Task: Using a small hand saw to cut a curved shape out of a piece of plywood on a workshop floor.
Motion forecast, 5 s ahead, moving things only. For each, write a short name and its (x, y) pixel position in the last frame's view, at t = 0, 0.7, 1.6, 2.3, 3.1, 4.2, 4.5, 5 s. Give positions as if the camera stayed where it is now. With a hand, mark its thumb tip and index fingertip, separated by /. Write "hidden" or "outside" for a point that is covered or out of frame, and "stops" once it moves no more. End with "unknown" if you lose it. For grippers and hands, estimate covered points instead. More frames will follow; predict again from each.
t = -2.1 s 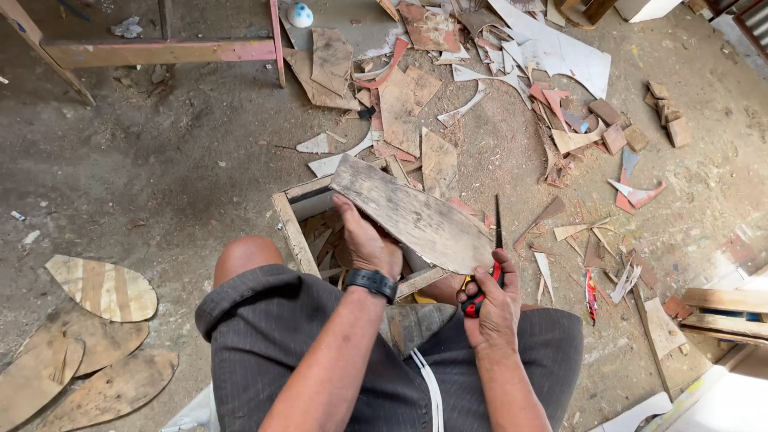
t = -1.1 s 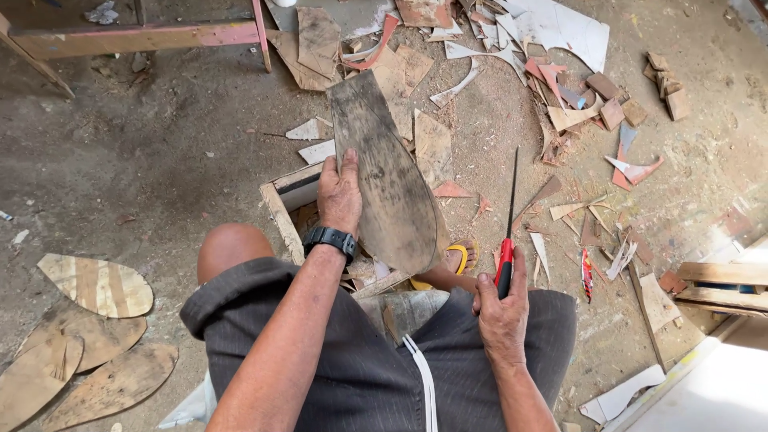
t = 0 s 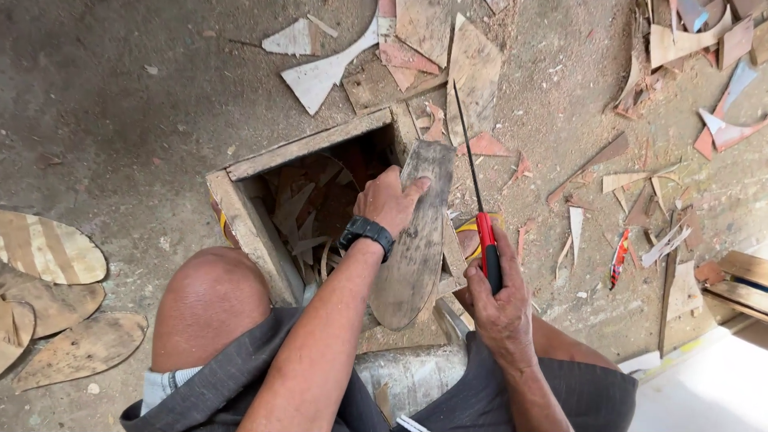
weathered gray paddle-shaped plywood piece: (416, 238) (427, 236) (423, 245) (426, 246) (426, 246) (430, 244) (431, 245) (422, 247)
small hand saw with red and black handle: (481, 214) (476, 215) (460, 216) (461, 223) (458, 216) (439, 176) (454, 217) (439, 172)
left hand: (425, 177)/(398, 196) (424, 157)/(405, 179) (418, 151)/(410, 184) (426, 149)/(408, 186) (427, 150)/(408, 186) (427, 150)/(411, 183) (425, 151)/(409, 189) (430, 163)/(412, 181)
right hand: (474, 269)/(493, 225) (475, 269)/(489, 227) (460, 265)/(477, 223) (464, 273)/(480, 233) (462, 264)/(473, 222) (441, 209)/(448, 173) (458, 260)/(466, 218) (435, 208)/(441, 175)

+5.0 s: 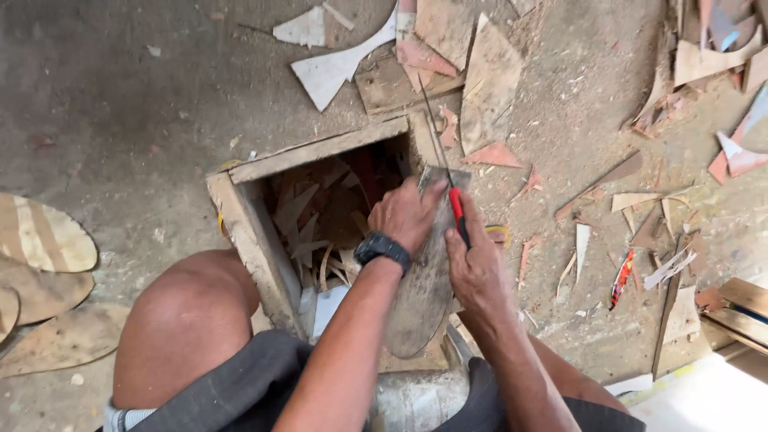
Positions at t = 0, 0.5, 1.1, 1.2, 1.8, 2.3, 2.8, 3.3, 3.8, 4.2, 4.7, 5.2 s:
weathered gray paddle-shaped plywood piece: (428, 264) (438, 266) (433, 268) (435, 268) (444, 263) (450, 258) (447, 264) (445, 266) (449, 265) (440, 265) stops
small hand saw with red and black handle: (454, 190) (463, 213) (455, 203) (461, 202) (457, 201) (493, 276) (467, 225) (456, 194) (463, 210) (463, 202) (499, 270) (465, 208)
left hand: (445, 179)/(423, 192) (435, 189)/(426, 199) (433, 190)/(427, 213) (437, 189)/(421, 191) (440, 168)/(420, 195) (441, 165)/(420, 181) (440, 168)/(420, 186) (443, 171)/(426, 190) (445, 170)/(427, 191) (449, 196)/(426, 209) (442, 194)/(429, 198) (444, 195)/(428, 213)
right hand: (448, 228)/(456, 192) (466, 254)/(467, 211) (457, 247)/(462, 202) (467, 245)/(474, 202) (460, 246)/(464, 203) (499, 328)/(508, 277) (470, 274)/(470, 223) (453, 232)/(457, 192) (465, 246)/(460, 202) (472, 243)/(471, 203) (507, 325)/(511, 273) (467, 248)/(471, 203)

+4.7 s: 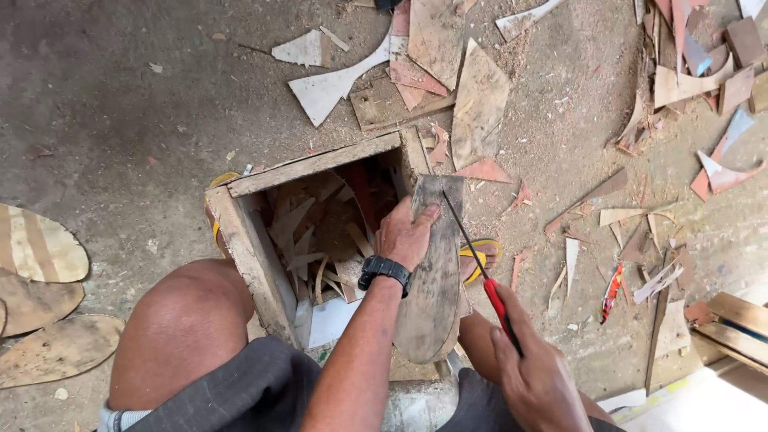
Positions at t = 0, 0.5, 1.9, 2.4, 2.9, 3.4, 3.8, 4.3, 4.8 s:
weathered gray paddle-shaped plywood piece: (433, 271) (434, 273) (416, 279) (436, 274) (428, 271) (430, 278) stops
small hand saw with red and black handle: (487, 280) (455, 219) (445, 238) (460, 229) (484, 285) (457, 233) (454, 237) (458, 234) (449, 215)
left hand: (433, 205)/(421, 210) (435, 206)/(420, 224) (437, 213)/(412, 202) (440, 208)/(412, 200) (433, 207)/(412, 225) (439, 213)/(422, 226) stops
right hand: (495, 333)/(499, 282) (457, 258)/(461, 214) (439, 283)/(448, 233) (464, 266)/(464, 226) (491, 332)/(492, 284) (458, 275)/(461, 232) (453, 273)/(460, 231) (456, 266)/(460, 229) (439, 248)/(446, 208)

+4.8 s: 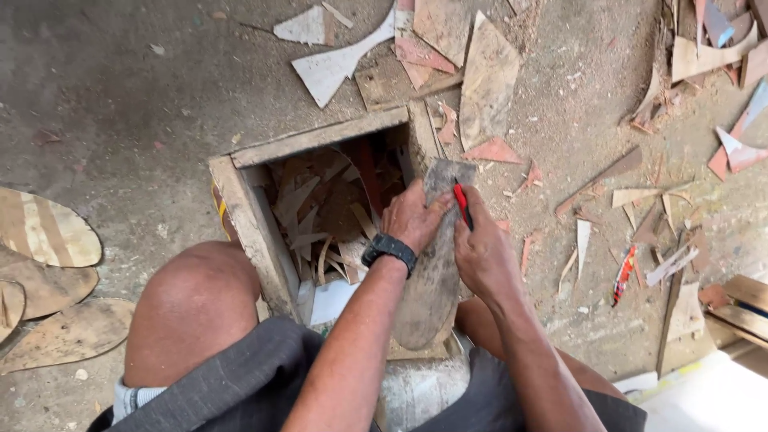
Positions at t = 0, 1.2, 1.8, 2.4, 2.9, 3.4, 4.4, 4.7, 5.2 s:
small hand saw with red and black handle: (458, 192) (464, 216) (492, 299) (465, 230) (486, 274) (491, 286) (472, 235) (493, 300) (487, 285)
right hand: (448, 225)/(456, 185) (461, 253)/(468, 209) (494, 352)/(503, 301) (464, 268)/(473, 227) (489, 318)/(495, 273) (494, 335)/(499, 279) (466, 275)/(471, 230) (495, 349)/(503, 302) (488, 333)/(494, 284)

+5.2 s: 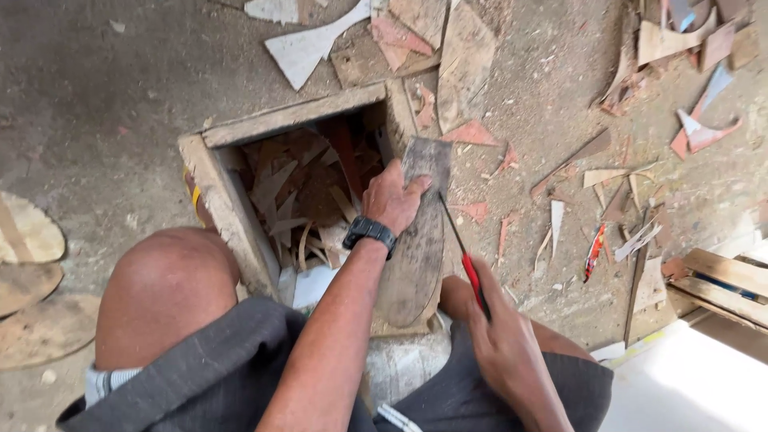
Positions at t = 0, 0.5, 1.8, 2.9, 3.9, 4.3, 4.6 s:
small hand saw with red and black handle: (466, 256) (444, 210) (456, 237) (464, 253) (457, 247) (467, 262) (454, 245)
left hand: (426, 176)/(406, 185) (426, 178)/(406, 185) (425, 174)/(403, 186) (427, 197)/(405, 186) stops
right hand: (469, 302)/(473, 255) (443, 244)/(447, 203) (458, 276)/(463, 231) (469, 295)/(471, 250) (456, 281)/(461, 243) (471, 307)/(476, 261) (451, 277)/(459, 244)

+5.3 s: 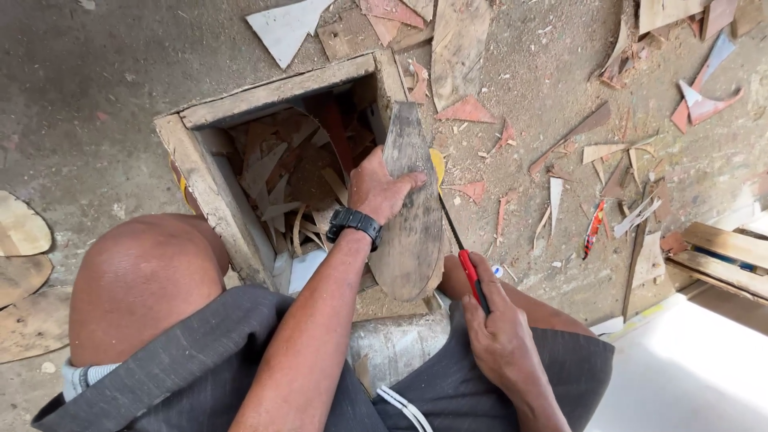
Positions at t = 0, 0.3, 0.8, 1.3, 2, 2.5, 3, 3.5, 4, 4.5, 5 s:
weathered gray paddle-shaped plywood piece: (410, 206) (411, 207) (411, 209) (407, 195) (408, 196) (410, 198) (412, 190) (411, 189) (407, 191) (397, 154) (395, 183)
small hand saw with red and black handle: (463, 252) (450, 223) (453, 230) (480, 228) (448, 224) (474, 219) (481, 243) (466, 248) (452, 224) (453, 233) (449, 227)
left hand: (423, 176)/(401, 160) (424, 176)/(402, 163) (429, 178)/(405, 165) (419, 164)/(397, 146) (420, 165)/(396, 149) (421, 199)/(363, 140) (415, 186)/(378, 150) (413, 186)/(374, 147) (415, 189)/(380, 148) (432, 213)/(446, 172) (415, 246)/(423, 214)
right hand: (467, 297)/(472, 253) (451, 263)/(450, 219) (449, 274)/(452, 229) (480, 273)/(491, 227) (446, 259)/(445, 217) (474, 262)/(483, 223) (480, 290)/(494, 246) (469, 293)/(474, 250) (452, 264)/(453, 219) (445, 265)/(452, 223) (447, 269)/(446, 224)

